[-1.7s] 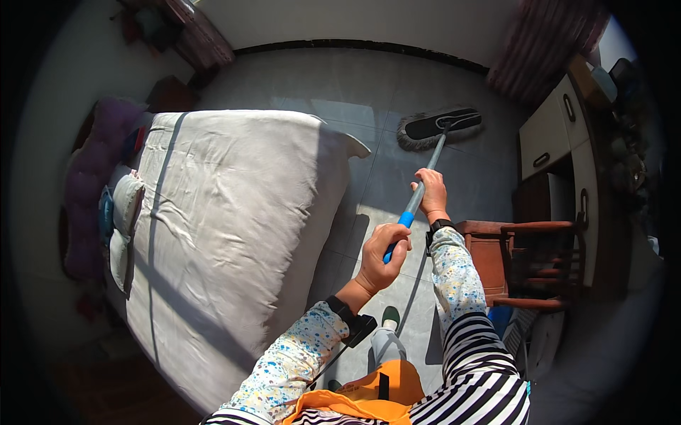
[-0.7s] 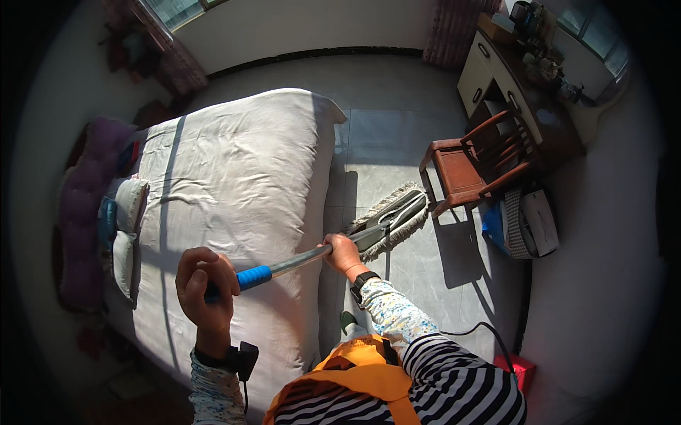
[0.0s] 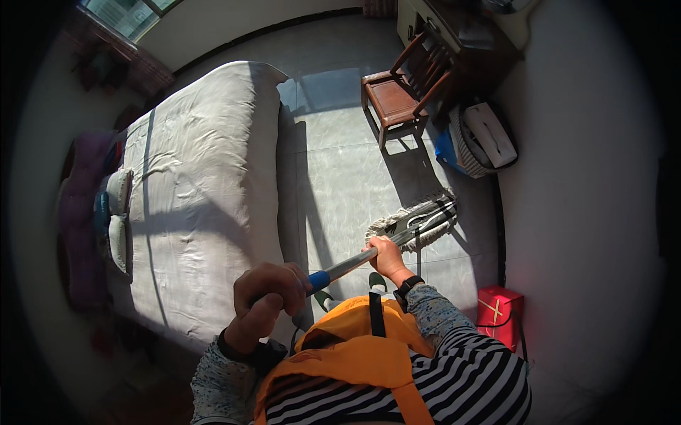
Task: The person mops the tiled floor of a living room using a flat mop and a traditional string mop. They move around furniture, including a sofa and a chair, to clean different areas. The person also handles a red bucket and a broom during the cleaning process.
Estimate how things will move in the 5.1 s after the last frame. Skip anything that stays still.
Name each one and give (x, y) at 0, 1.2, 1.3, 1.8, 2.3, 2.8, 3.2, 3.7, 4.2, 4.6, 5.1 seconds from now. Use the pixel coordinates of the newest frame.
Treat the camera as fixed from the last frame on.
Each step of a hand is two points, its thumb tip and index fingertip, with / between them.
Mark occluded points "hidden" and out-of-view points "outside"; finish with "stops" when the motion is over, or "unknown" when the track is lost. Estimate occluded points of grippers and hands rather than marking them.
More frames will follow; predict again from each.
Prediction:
flat mop with blue-gripped metal handle: (402, 235) (305, 383) (321, 390) (433, 359) (407, 405) outside outside outside outside outside outside
left hand: (277, 297)/(296, 290) outside outside outside outside outside outside outside outside outside outside
right hand: (364, 250)/(372, 250) (300, 386)/(302, 383) (309, 390)/(309, 388) (413, 351)/(414, 349) (406, 382)/(401, 383) outside outside outside outside outside outside

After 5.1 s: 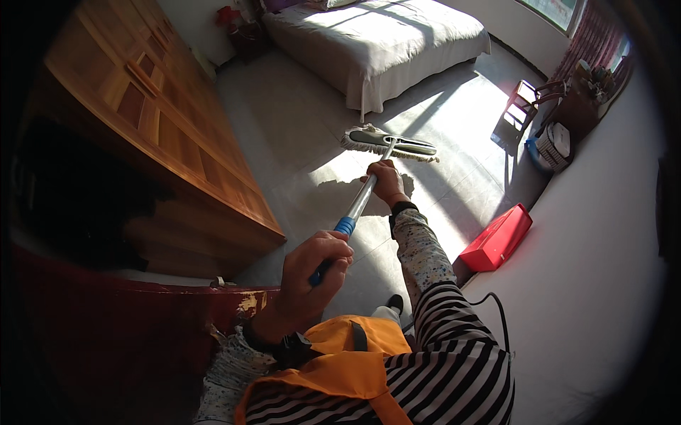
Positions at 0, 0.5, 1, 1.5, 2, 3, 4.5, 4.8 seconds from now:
flat mop with blue-gripped metal handle: (387, 152) (422, 163) (395, 253) (371, 369) (376, 396) outside outside outside
left hand: (343, 263)/(348, 254) (383, 199)/(389, 197) (336, 321)/(345, 312) outside outside outside unknown
right hand: (364, 179)/(372, 175) (395, 189)/(395, 178) (363, 256)/(364, 251) (340, 342)/(341, 339) (328, 366)/(337, 365) outside/(332, 424) outside outside

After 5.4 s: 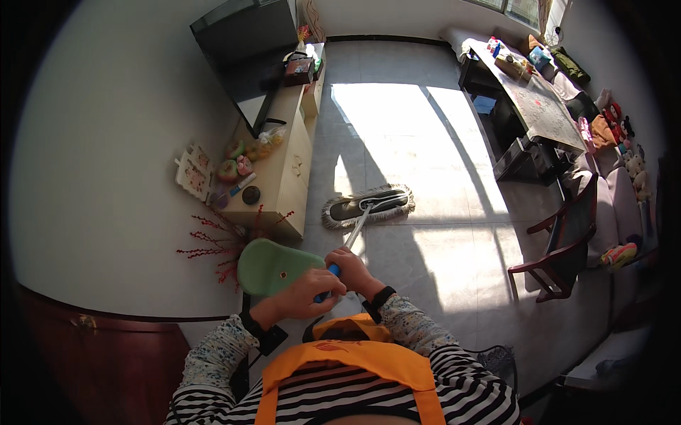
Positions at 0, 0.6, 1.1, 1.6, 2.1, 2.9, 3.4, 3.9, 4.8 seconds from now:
flat mop with blue-gripped metal handle: (363, 218) (381, 93) (391, 52) (383, 30) (383, 18) (383, 6) (394, 8) (421, 14) (425, 20)
left hand: (333, 299)/(341, 295) (374, 127)/(376, 125) (381, 62)/(378, 63) (383, 39)/(382, 39) (376, 26)/(375, 27) (375, 13)/(376, 13) (394, 5)/(393, 5) (407, 9)/(409, 10) (395, 5)/(394, 6)
right hand: (328, 271)/(332, 265) (408, 172)/(413, 162) (451, 140)/(453, 143) (458, 118)/(459, 120) (446, 80)/(447, 82) (401, 27)/(401, 29) (387, 21)/(386, 20) (412, 27)/(413, 26) (408, 31)/(410, 31)

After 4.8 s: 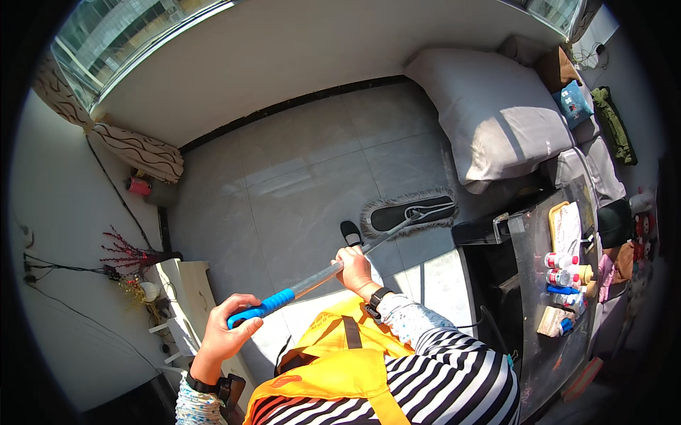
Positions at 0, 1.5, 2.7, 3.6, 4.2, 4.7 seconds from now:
flat mop with blue-gripped metal handle: (392, 231) (181, 243) outside (400, 298) outside outside
left hand: (263, 321)/(257, 305) (191, 345)/(195, 344) unknown
right hand: (333, 260)/(340, 260) (201, 277)/(202, 272) outside (376, 291)/(384, 286) (386, 412)/(391, 412) outside

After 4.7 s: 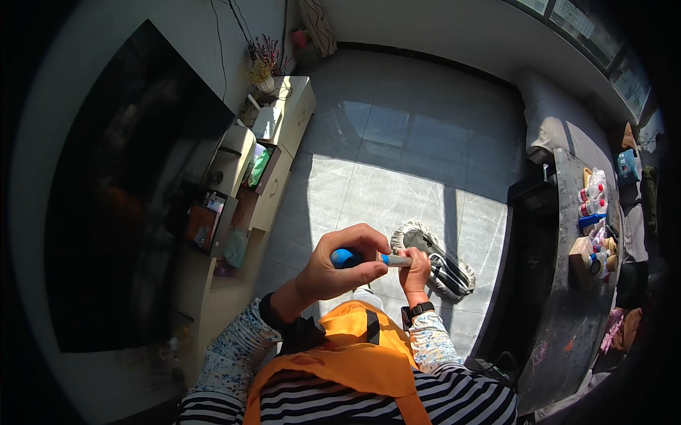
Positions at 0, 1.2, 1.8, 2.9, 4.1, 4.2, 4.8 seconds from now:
flat mop with blue-gripped metal handle: (431, 262) (288, 215) (244, 391) (400, 315) outside outside outside
left hand: (383, 271)/(386, 252) (236, 340)/(238, 340) outside (421, 419)/(419, 421) outside outside unknown
right hand: (398, 253)/(404, 257) (282, 269)/(285, 269) (268, 405)/(264, 402) (380, 305)/(388, 303) outside outside outside

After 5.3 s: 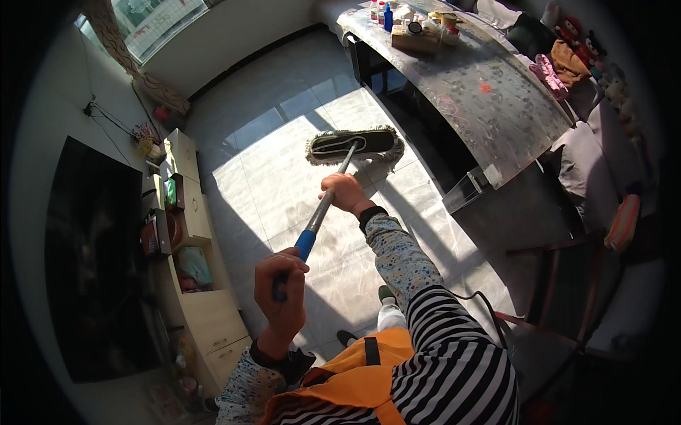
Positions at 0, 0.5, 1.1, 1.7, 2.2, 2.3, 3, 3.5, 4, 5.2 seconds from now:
flat mop with blue-gripped metal handle: (350, 155) (388, 166) (417, 305) (463, 399) (500, 423) outside hidden outside outside hidden
string mop with orange handle: hidden hidden (510, 419) (510, 419) (510, 419) (510, 419) (510, 419) (510, 419) (510, 419) (489, 337)
left hand: (299, 270)/(293, 264) (374, 249)/(379, 236) outside outside outside outside (353, 416)/(357, 407) (400, 411)/(400, 401) (441, 424)/(438, 416) unknown
right hand: (319, 196)/(326, 191) (356, 198)/(364, 198) (378, 304)/(387, 305) (414, 391)/(420, 390) (474, 413)/(476, 414) (485, 418)/(486, 419) unknown

